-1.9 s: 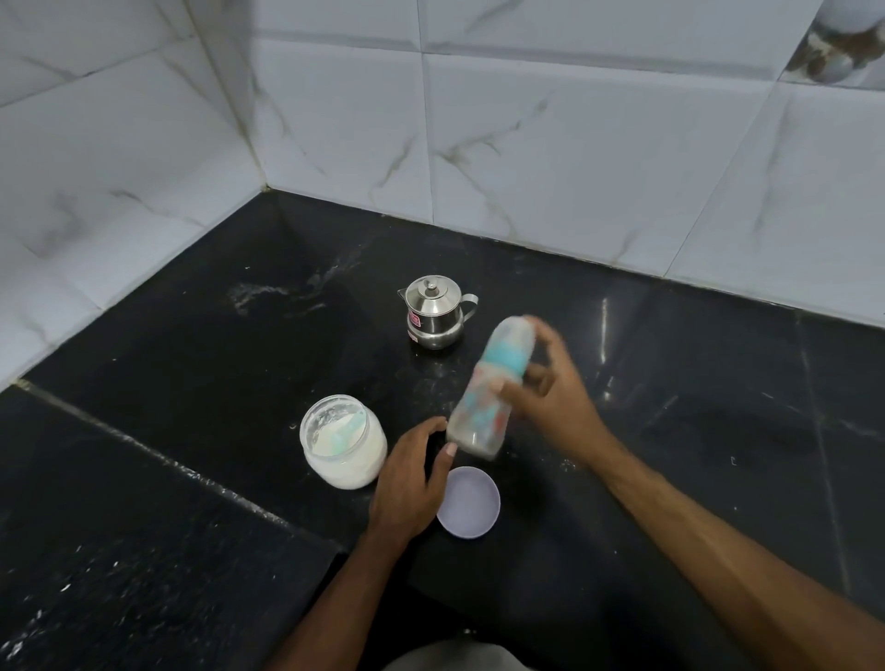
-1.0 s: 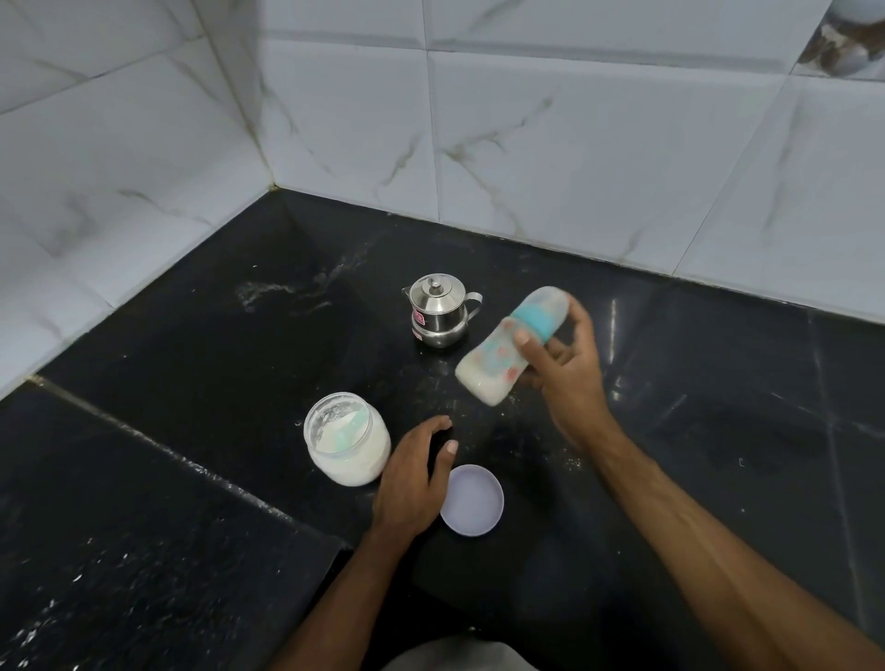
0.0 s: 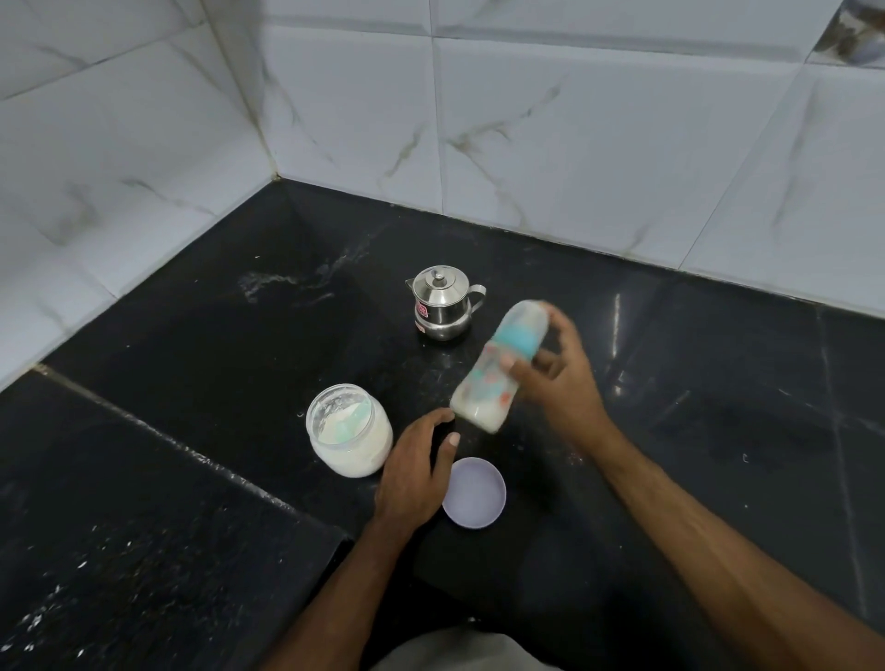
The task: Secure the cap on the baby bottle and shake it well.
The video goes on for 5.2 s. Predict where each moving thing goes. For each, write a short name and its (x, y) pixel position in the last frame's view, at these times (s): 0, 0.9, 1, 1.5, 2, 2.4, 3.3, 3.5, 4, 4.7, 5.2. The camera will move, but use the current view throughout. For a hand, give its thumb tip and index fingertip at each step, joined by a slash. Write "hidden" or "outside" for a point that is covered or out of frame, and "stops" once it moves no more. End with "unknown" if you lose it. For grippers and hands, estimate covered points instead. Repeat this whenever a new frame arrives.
baby bottle with teal collar and clear cap: (499, 367) (484, 386) (486, 381) (530, 335) (480, 384) (508, 352) (477, 395) (511, 350) (478, 393) (485, 385) (525, 342)
right hand: (503, 361)/(531, 309) (487, 381)/(509, 322) (488, 379)/(509, 319) (530, 332)/(563, 300) (484, 381)/(508, 322) (512, 345)/(545, 304) (480, 393)/(504, 333) (514, 344)/(547, 310) (480, 390)/(505, 331) (487, 381)/(513, 325) (530, 335)/(559, 307)

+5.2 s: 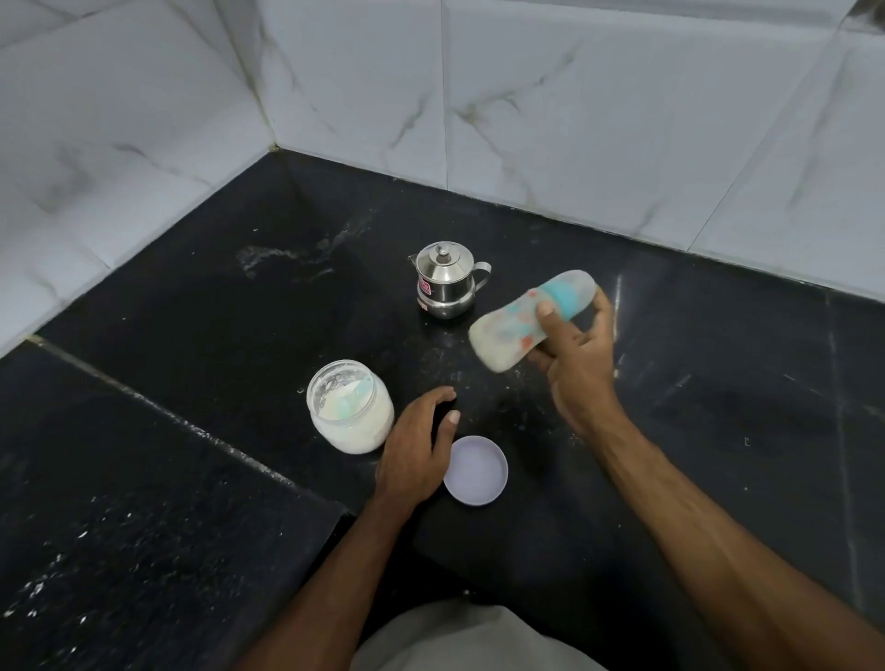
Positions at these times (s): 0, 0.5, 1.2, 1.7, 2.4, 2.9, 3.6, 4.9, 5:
baby bottle with teal collar and clear cap: (531, 321) (482, 369) (488, 367) (539, 314) (493, 349) (482, 364) (488, 351) (474, 380) (501, 342)
right hand: (537, 313)/(567, 286) (486, 365)/(509, 305) (492, 362)/(517, 307) (544, 307)/(570, 283) (485, 371)/(502, 285) (487, 361)/(509, 302) (497, 342)/(516, 294) (478, 382)/(494, 316) (506, 334)/(531, 289)

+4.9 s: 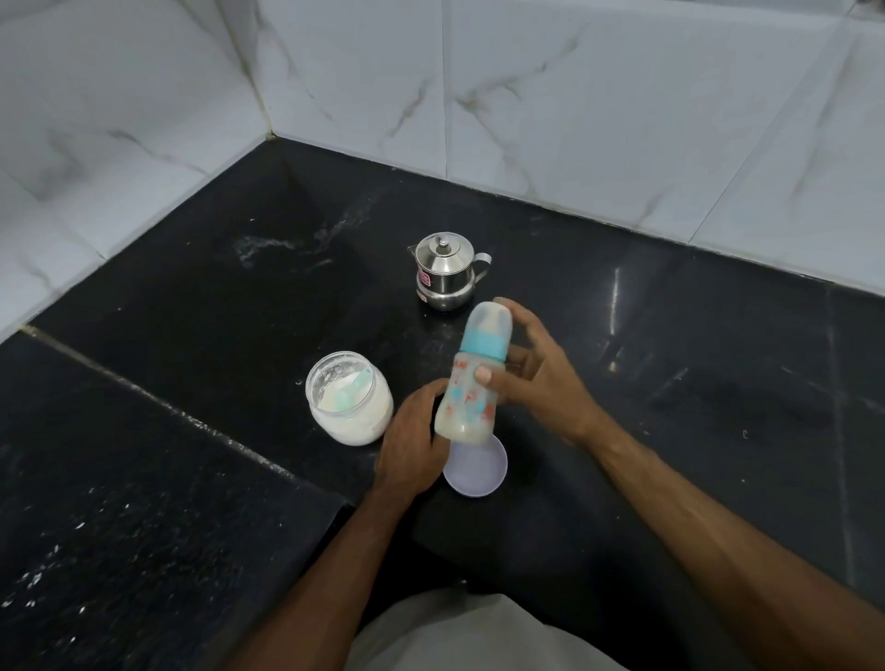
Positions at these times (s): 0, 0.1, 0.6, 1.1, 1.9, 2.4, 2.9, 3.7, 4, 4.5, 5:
baby bottle with teal collar and clear cap: (474, 372) (501, 334) (525, 314) (478, 364) (526, 302) (500, 337) (520, 295) (516, 315) (479, 365) (535, 309) (485, 357)
right hand: (479, 374)/(495, 308) (508, 325)/(533, 280) (533, 306)/(557, 273) (485, 362)/(502, 299) (532, 295)/(560, 262) (504, 337)/(533, 275) (517, 303)/(556, 233) (531, 295)/(547, 268) (488, 362)/(501, 296) (548, 301)/(562, 271) (493, 350)/(511, 292)

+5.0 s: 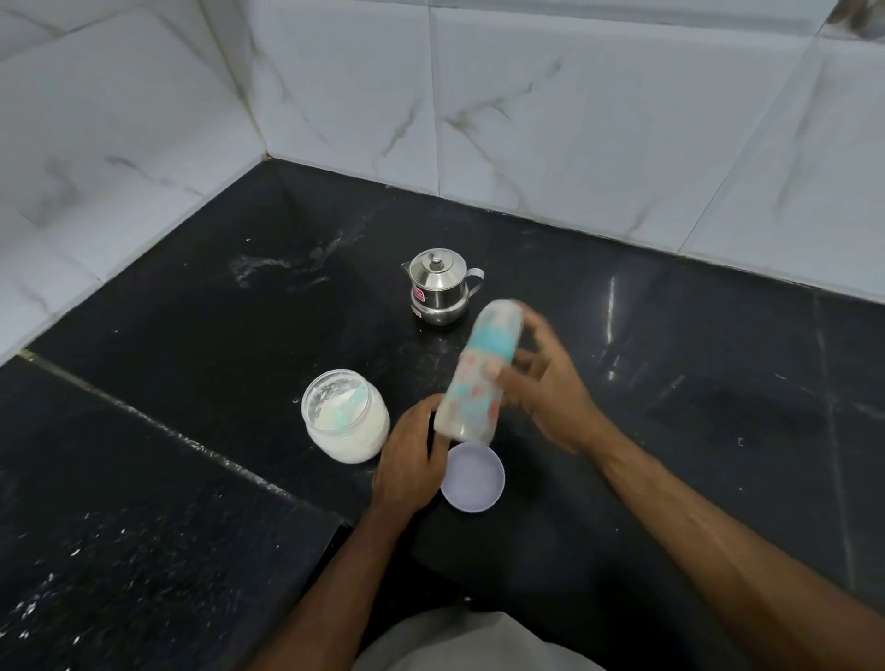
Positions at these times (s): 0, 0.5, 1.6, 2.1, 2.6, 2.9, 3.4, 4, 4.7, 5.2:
baby bottle with teal collar and clear cap: (478, 372) (487, 356) (521, 329) (478, 383) (506, 337) (486, 361) (497, 340) (496, 335) (504, 303) (476, 325)
left hand: (455, 423)/(447, 402) (447, 424)/(448, 401) (446, 419)/(448, 398) (452, 423)/(452, 399) (448, 420)/(447, 399) (450, 421)/(451, 400) (448, 419)/(447, 399) (428, 433)/(428, 412) (448, 419)/(447, 398) (453, 420)/(447, 396)
right hand: (486, 365)/(503, 307) (489, 349)/(511, 296) (524, 322)/(555, 282) (482, 373)/(500, 314) (513, 328)/(538, 283) (495, 352)/(511, 296) (501, 335)/(527, 284) (504, 325)/(525, 277) (508, 294)/(540, 253) (483, 315)/(509, 265)

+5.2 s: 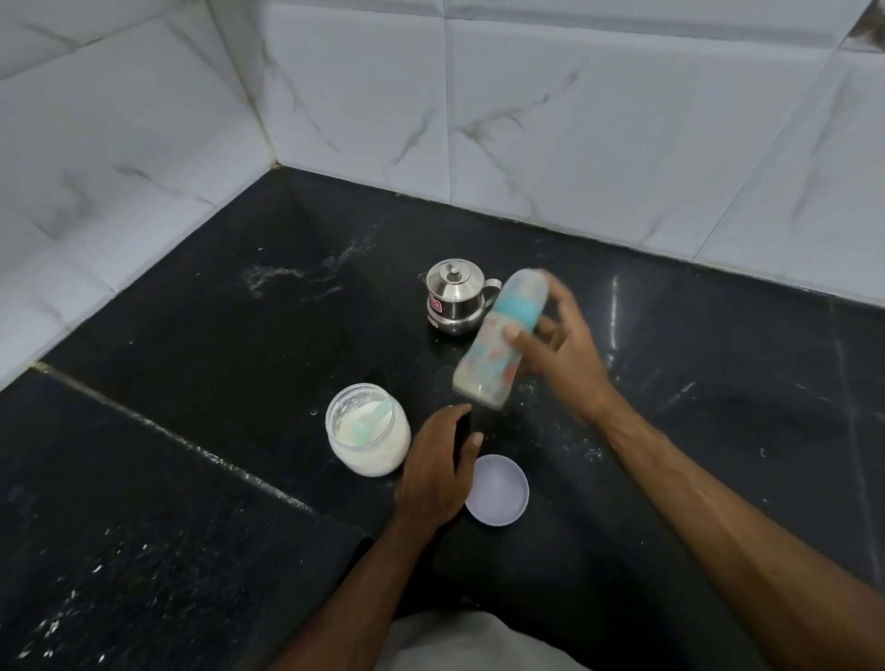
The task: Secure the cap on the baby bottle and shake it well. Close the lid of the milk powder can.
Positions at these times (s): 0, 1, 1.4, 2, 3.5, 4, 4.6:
baby bottle with teal collar and clear cap: (501, 339) (505, 329) (478, 371) (484, 352) (505, 344) stops
round lavender jar lid: (495, 490) (495, 490) (495, 490) (495, 490) (495, 490) (498, 491) (457, 441)
left hand: (475, 433)/(468, 408) (477, 438)/(468, 411) (474, 438)/(464, 411) (476, 437)/(466, 413) (480, 441)/(470, 409) (526, 526)/(509, 447) (442, 418)/(465, 412)
right hand: (509, 330)/(532, 278) (513, 322)/(544, 277) (487, 364)/(513, 303) (487, 356)/(520, 289) (514, 361)/(555, 304) (518, 404)/(545, 355) (445, 483)/(445, 401)

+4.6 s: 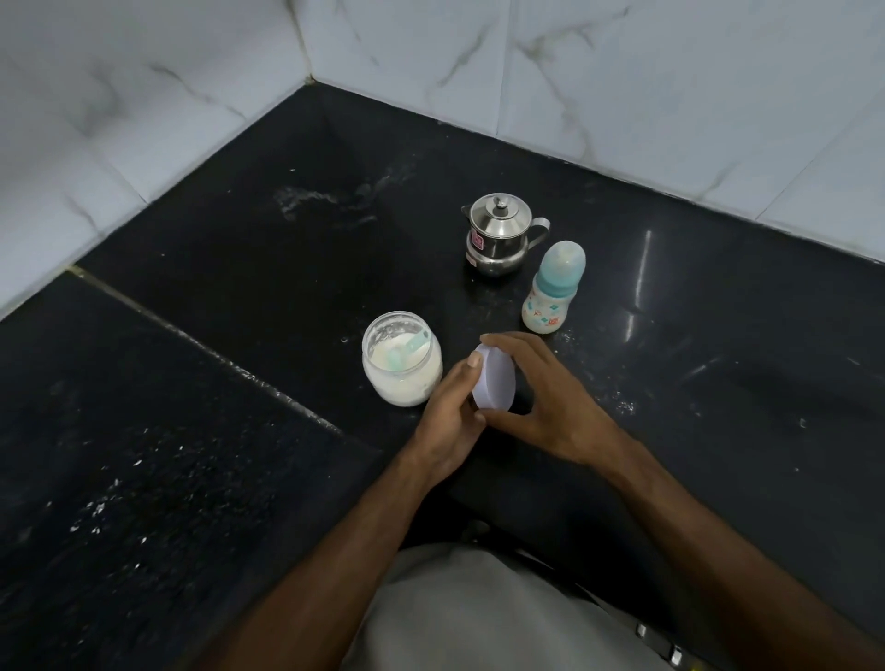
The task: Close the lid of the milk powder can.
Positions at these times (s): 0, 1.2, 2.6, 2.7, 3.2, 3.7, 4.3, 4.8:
round lavender jar lid: (492, 378) (394, 345) stops
left hand: (479, 353)/(500, 352) (427, 382)/(381, 311) (427, 387)/(369, 316) (427, 385)/(375, 317) (426, 385)/(375, 317) (429, 385)/(374, 315) (431, 378)/(375, 320) (436, 381)/(376, 318)
right hand: (477, 417)/(484, 337) (395, 375)/(358, 310) (373, 337)/(387, 289) (388, 374)/(363, 313) (397, 378)/(360, 314) (382, 372)/(374, 289) (391, 385)/(359, 299) (392, 379)/(364, 298)

